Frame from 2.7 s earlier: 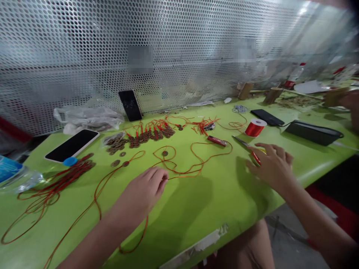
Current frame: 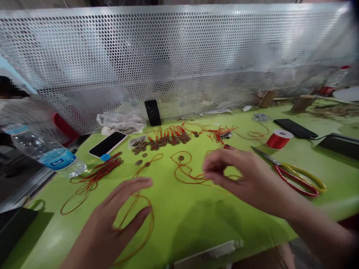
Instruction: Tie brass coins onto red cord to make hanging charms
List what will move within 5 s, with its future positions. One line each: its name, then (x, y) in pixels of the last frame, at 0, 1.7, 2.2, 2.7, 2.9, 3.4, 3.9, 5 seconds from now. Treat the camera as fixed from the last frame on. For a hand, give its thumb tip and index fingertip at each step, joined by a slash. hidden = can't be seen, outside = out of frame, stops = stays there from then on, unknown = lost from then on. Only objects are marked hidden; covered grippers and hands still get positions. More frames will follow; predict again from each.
long red cord with brass coin: (188, 173) (188, 173) (193, 172) (198, 170) (197, 172) (193, 177) (196, 178) (198, 176)
right hand: (209, 173)/(208, 172) (231, 126)/(230, 127) (230, 125)/(229, 126) (215, 127)/(214, 127) (201, 154)/(198, 156) (188, 171)/(187, 172) (206, 153)/(205, 155) (227, 144)/(233, 141)

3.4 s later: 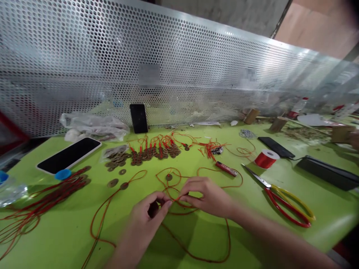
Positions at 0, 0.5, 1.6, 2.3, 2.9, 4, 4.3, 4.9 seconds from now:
red lighter: (227, 169) (227, 169) (224, 165) (209, 158) (195, 175) (200, 169) stops
long red cord with brass coin: (185, 209) (188, 207) (189, 203) (188, 202) (185, 202) stops
left hand: (172, 201)/(171, 207) (169, 186)/(168, 190) (173, 164)/(172, 166) (174, 163)/(173, 163) (193, 174)/(190, 175) (176, 160)/(175, 163) (178, 162)/(177, 164) (178, 163)/(178, 165)
right hand: (180, 202)/(177, 203) (198, 172)/(197, 174) (220, 162)/(225, 159) (208, 161)/(207, 166) (197, 170)/(195, 188) (198, 160)/(202, 173) (196, 163)/(201, 174) (196, 163)/(201, 174)

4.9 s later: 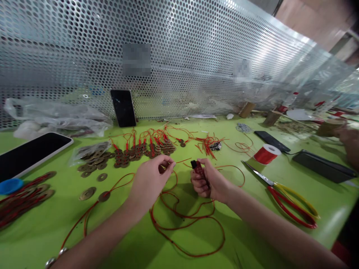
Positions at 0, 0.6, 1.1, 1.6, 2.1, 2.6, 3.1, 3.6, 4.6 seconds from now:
red lighter: (200, 173) (200, 173) (200, 173) (199, 172) (199, 173) (199, 173) (199, 173) (199, 173) (228, 156)
long red cord with brass coin: (185, 217) (185, 217) (185, 217) (185, 218) (185, 217) (185, 217) (185, 217) (185, 218) (174, 179)
left hand: (174, 165)/(174, 167) (174, 164)/(174, 167) (174, 165)/(173, 167) (174, 165)/(173, 167) (174, 164)/(173, 167) (174, 164)/(174, 167) (173, 164)/(174, 166) (173, 164)/(174, 166) (166, 157)/(166, 163)
right hand: (195, 163)/(202, 177) (195, 164)/(202, 177) (194, 164)/(202, 178) (194, 163)/(201, 177) (194, 163)/(201, 177) (194, 164)/(201, 178) (194, 164)/(201, 178) (195, 163)/(200, 178) (226, 155)/(230, 159)

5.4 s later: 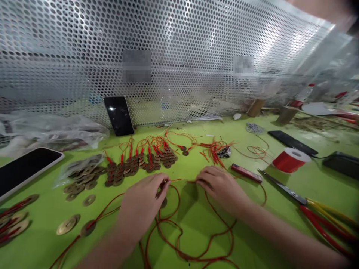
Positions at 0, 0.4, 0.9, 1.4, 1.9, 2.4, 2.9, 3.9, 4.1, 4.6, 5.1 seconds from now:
long red cord with brass coin: (185, 235) (187, 237) (187, 240) (188, 241) (188, 242) (190, 243) stops
left hand: (165, 184)/(167, 183) (168, 185)/(169, 185) (168, 185)/(169, 186) (169, 186)/(170, 186) (170, 186)/(169, 186) (179, 193)/(185, 182) (180, 195)/(186, 184) (184, 196)/(187, 180) (184, 196)/(186, 180) (184, 195)/(184, 181) (182, 196)/(185, 184)

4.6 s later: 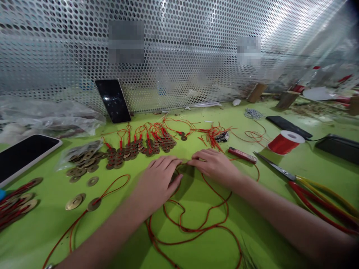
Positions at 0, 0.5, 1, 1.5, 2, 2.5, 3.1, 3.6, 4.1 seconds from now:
left hand: (181, 175)/(181, 164) (180, 176)/(182, 166) (182, 175)/(183, 165) (182, 175)/(183, 162) (183, 175)/(185, 166) (176, 167)/(178, 164) (180, 169)/(181, 168) (179, 169)/(180, 170) (174, 167)/(175, 167)

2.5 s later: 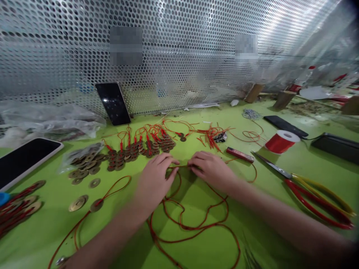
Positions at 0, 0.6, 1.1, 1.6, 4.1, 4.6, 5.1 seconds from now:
long red cord with brass coin: (188, 214) (188, 214) (188, 213) (187, 212) (214, 209) stops
red cord loop with brass coin: (94, 208) (94, 208) (94, 208) (94, 208) outside outside outside
right hand: (191, 168)/(188, 167) (189, 167)/(187, 169) (189, 169)/(187, 171) (192, 167)/(188, 166) (93, 220)/(90, 211) (108, 206)/(103, 192) (112, 202)/(106, 200)

